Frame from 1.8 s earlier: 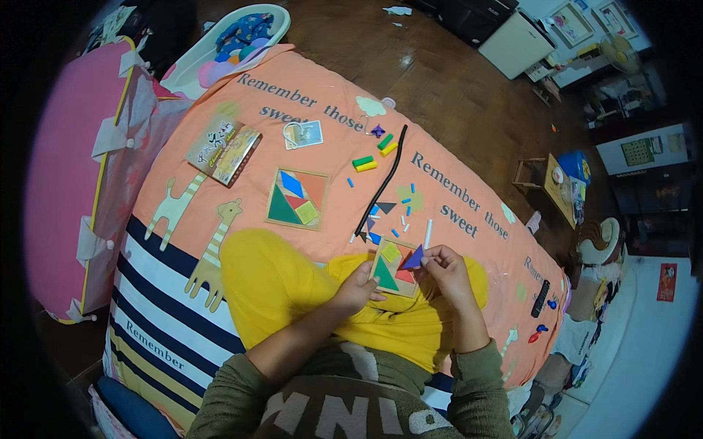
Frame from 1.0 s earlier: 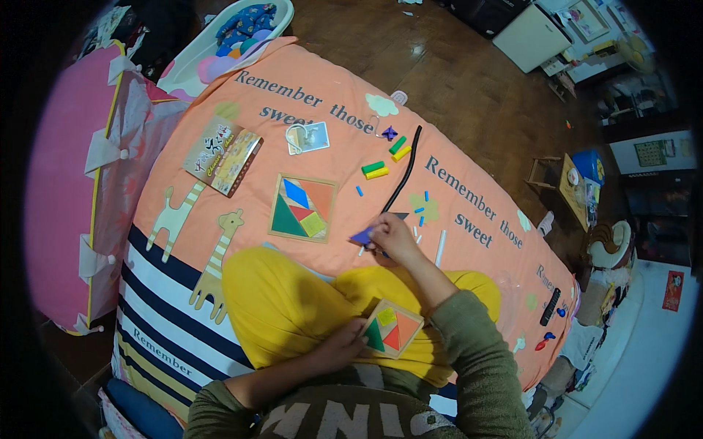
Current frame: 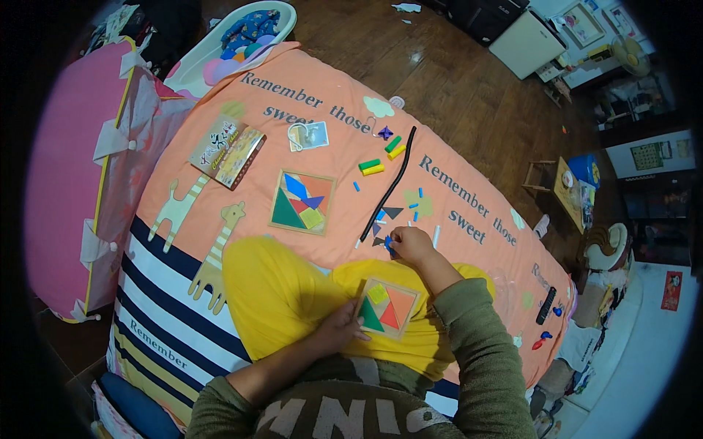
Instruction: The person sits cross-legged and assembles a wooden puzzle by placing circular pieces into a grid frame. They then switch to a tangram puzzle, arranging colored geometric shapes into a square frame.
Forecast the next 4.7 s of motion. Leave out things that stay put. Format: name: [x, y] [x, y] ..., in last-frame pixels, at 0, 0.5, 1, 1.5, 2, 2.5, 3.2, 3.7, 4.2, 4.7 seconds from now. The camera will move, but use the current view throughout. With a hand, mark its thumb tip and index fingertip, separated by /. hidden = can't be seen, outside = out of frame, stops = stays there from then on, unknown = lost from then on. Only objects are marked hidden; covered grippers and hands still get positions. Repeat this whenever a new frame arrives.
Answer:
small blue parallelogram piece: [389, 244] [395, 294] [384, 308] [385, 312] [384, 308] stops
small purple triangle piece: [377, 229] [377, 229] [377, 229] [390, 236] [405, 243] [402, 308] [394, 321] stops
small dark brown triangle piece: [378, 241] [378, 241] [378, 241] [378, 241] [378, 241] [378, 241] [378, 241] [383, 237] [387, 233] [385, 286]
right hand: [390, 242]/[396, 242] [404, 290]/[405, 292] [408, 249]/[413, 251] [374, 231]/[384, 229] [411, 242]/[411, 238] [411, 306]/[409, 303] [421, 268]/[422, 266] [375, 240]/[381, 238] [388, 231]/[390, 232] [393, 283]/[393, 283]

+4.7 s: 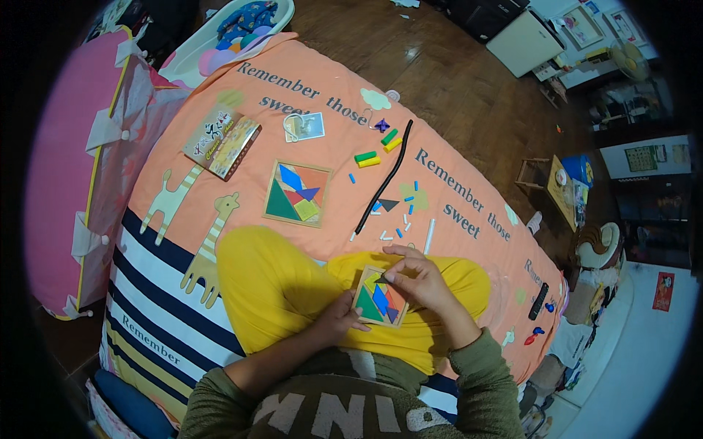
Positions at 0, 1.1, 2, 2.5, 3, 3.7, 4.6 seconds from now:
small wooden tangram tray: [381, 297] [389, 304] [388, 310] [387, 311] [387, 311] [388, 302] [382, 294]
small blue parallelogram piece: [380, 300] [387, 307] [392, 312] [392, 313] [390, 312] [386, 304] [379, 297]
large dark brown triangle piece: [388, 204] [357, 201] [309, 181] [311, 173] stops
left hand: [361, 310]/[368, 298] [368, 316]/[376, 303] [371, 318]/[380, 306] [371, 318]/[379, 306] [369, 318]/[379, 304] [366, 313]/[374, 300] [361, 304]/[367, 291]
right hand: [389, 276]/[389, 276] [364, 205]/[366, 209] [321, 193]/[312, 182] [318, 197]/[307, 184] [318, 212]/[304, 200] [388, 237]/[379, 222] [399, 313]/[392, 303]

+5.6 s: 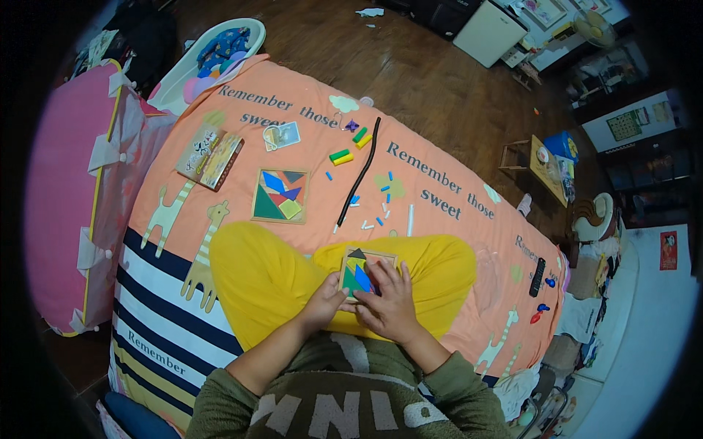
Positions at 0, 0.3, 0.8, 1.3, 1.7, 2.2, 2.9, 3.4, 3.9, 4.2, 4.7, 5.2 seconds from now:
small wooden tangram tray: [367, 277] [365, 280] [364, 279] [368, 285] [368, 286] [304, 199] [281, 202] [284, 206] [293, 187] [275, 141] [220, 162] [212, 161]
large wooden tangram tray: [280, 195] [280, 195] [280, 195] [280, 195] [280, 195] [280, 195] [280, 195] [281, 199] [285, 182] [266, 139] [214, 161] [208, 161]
small blue parallelogram piece: [362, 279] [362, 283] [361, 283] [360, 291] [361, 295] [297, 208] [277, 208] [282, 213] [292, 192] [276, 150] [218, 172] [209, 168]
small purple triangle piece: hidden [376, 297] [376, 299] [375, 302] [376, 303] [317, 218] [292, 215] [295, 218] [302, 197] [287, 150] [226, 172] [217, 170]
small dark brown triangle piece: [357, 254] [360, 258] [361, 262] [363, 266] [362, 271] [294, 178] [276, 189] [279, 193] [289, 172] [271, 124] [217, 147] [211, 146]
large dark brown triangle piece: [293, 177] [293, 177] [293, 177] [293, 177] [293, 177] [293, 177] [293, 177] [293, 177] [300, 161] [286, 116] [230, 143] [223, 143]
left hand: [348, 289]/[352, 275] [348, 290]/[352, 276] [348, 290]/[352, 276] [347, 296]/[352, 282] [347, 298]/[352, 284] [283, 212]/[285, 196] [265, 212]/[267, 207] [257, 210]/[253, 206] [262, 191]/[261, 182] [236, 169]/[242, 166] [235, 217]/[241, 216] [233, 214]/[238, 213]
right hand: [365, 308]/[361, 292] [384, 269]/[384, 246] [375, 278]/[371, 255] [427, 234]/[430, 233] [395, 229]/[402, 238] [389, 215]/[398, 218] [324, 231]/[328, 233] [307, 220]/[312, 216] [302, 201]/[309, 198] [285, 157]/[292, 152] [230, 177]/[236, 176] [361, 210]/[356, 211]

